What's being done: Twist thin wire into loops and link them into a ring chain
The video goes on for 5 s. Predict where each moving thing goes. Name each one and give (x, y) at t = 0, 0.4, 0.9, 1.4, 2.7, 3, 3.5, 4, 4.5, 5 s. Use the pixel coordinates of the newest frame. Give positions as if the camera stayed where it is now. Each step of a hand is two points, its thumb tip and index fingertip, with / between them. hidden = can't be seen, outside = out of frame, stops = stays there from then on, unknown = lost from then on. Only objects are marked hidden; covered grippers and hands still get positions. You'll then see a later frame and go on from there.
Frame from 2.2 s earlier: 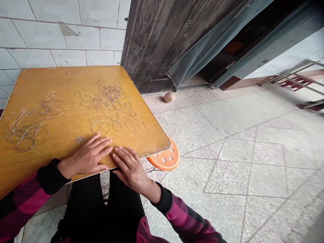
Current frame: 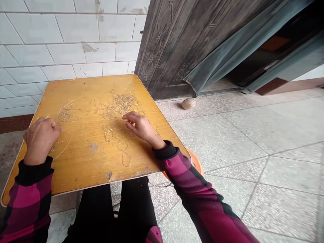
thin silver wire strand: (61, 118) (61, 129) (37, 126) (17, 131) (113, 134) (111, 130) (112, 133) stops
left hand: (55, 126)/(55, 130) (55, 123)/(55, 123) (33, 118)/(26, 118) (18, 118)/(15, 113) (110, 143)/(116, 142) (107, 140)/(111, 136) (111, 135)/(113, 138) (106, 132)/(109, 133) (109, 135)/(113, 138) (109, 134)/(111, 138)
right hand: (126, 122)/(121, 120) (125, 123)/(121, 121) (125, 123)/(121, 122) (125, 124)/(121, 123) (114, 133)/(113, 133) (117, 128)/(115, 128) (115, 129)/(113, 128) (117, 131)/(113, 133) (116, 135)/(117, 137) (114, 137)/(114, 140)

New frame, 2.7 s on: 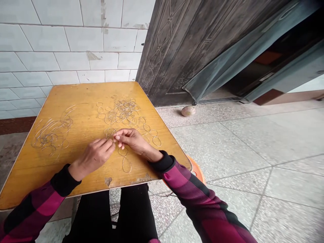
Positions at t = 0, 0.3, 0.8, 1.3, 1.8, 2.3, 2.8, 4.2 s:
left hand: (110, 147)/(116, 146) (108, 144)/(112, 140) (112, 140)/(114, 142) (108, 136)/(110, 137) (110, 139)/(114, 142) (110, 139)/(112, 142) (108, 141)/(110, 142) (109, 138)/(111, 139)
right hand: (116, 137)/(114, 137) (118, 132)/(116, 132) (116, 134)/(114, 133) (118, 135)/(114, 137) (117, 139)/(118, 142) (115, 141)/(115, 144) (113, 141)/(111, 144) (110, 142)/(109, 143)

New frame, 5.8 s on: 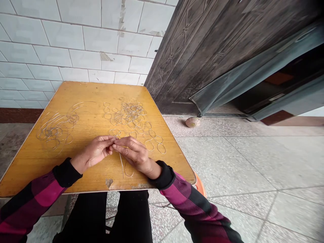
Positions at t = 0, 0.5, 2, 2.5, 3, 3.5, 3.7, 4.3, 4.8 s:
thin silver wire strand: (116, 144) (113, 143) (114, 141) (115, 142) (113, 143) (112, 143) (111, 143) (109, 141) (113, 144)
left hand: (116, 140)/(116, 141) (112, 137)/(110, 138) (113, 142)/(114, 148) (113, 146)/(114, 152) (110, 145)/(112, 149) (110, 146)/(110, 152) (106, 143)/(107, 148) (105, 139)/(106, 143) (109, 147)/(108, 153)
right hand: (119, 151)/(112, 147) (116, 154)/(110, 152) (122, 145)/(116, 136) (120, 147)/(116, 144) (117, 145)/(117, 149) (117, 146)/(115, 150) (114, 146)/(114, 147) (111, 147)/(113, 144) (115, 141)/(114, 140)

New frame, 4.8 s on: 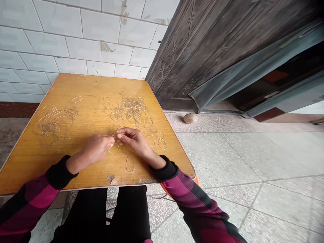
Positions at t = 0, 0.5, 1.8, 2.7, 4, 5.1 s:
thin silver wire strand: (115, 140) (120, 147) (114, 135) (114, 137) (117, 138) (114, 137)
left hand: (110, 143)/(109, 149) (117, 149)/(118, 155) (114, 133)/(114, 134) (114, 134)/(114, 138) (116, 137)/(115, 142) (112, 134)/(110, 139)
right hand: (117, 137)/(115, 136) (120, 139)/(115, 138) (117, 137)/(116, 137) (117, 139)/(116, 137) (118, 135)/(118, 137) (117, 149)/(117, 148)

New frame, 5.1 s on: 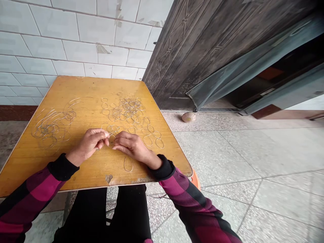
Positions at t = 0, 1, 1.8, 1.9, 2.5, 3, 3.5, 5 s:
thin silver wire strand: (111, 137) (116, 143) (115, 140) (115, 140) (109, 137) stops
left hand: (109, 134)/(107, 140) (115, 151)/(114, 156) (115, 145)/(113, 150) (115, 143)/(113, 149) (109, 135)/(107, 139) (109, 135)/(106, 140) (109, 134)/(108, 137) (110, 134)/(110, 137)
right hand: (114, 149)/(114, 148) (118, 140)/(113, 140) (117, 138)/(117, 138) (117, 137)/(116, 136) (112, 149)/(112, 147) (113, 148)/(113, 147) (111, 147)/(111, 145) (116, 142)/(113, 139)

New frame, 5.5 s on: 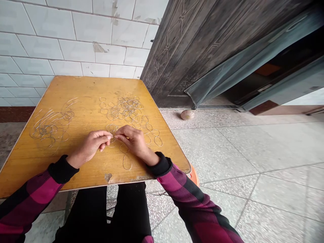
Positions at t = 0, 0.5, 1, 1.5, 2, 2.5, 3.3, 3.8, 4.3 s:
left hand: (112, 137)/(111, 142) (112, 139)/(110, 146) (112, 139)/(110, 146) (113, 139)/(114, 144) (114, 140)/(114, 145) (114, 142)/(115, 145) (113, 141)/(113, 144) (107, 131)/(107, 133) (106, 130)/(106, 132)
right hand: (115, 136)/(115, 137) (117, 135)/(117, 139) (117, 137)/(116, 138) (116, 136)/(115, 138) (116, 136)/(117, 134) (115, 137)/(117, 130) (114, 137)/(116, 131) (114, 138)/(116, 129) (115, 136)/(116, 136)

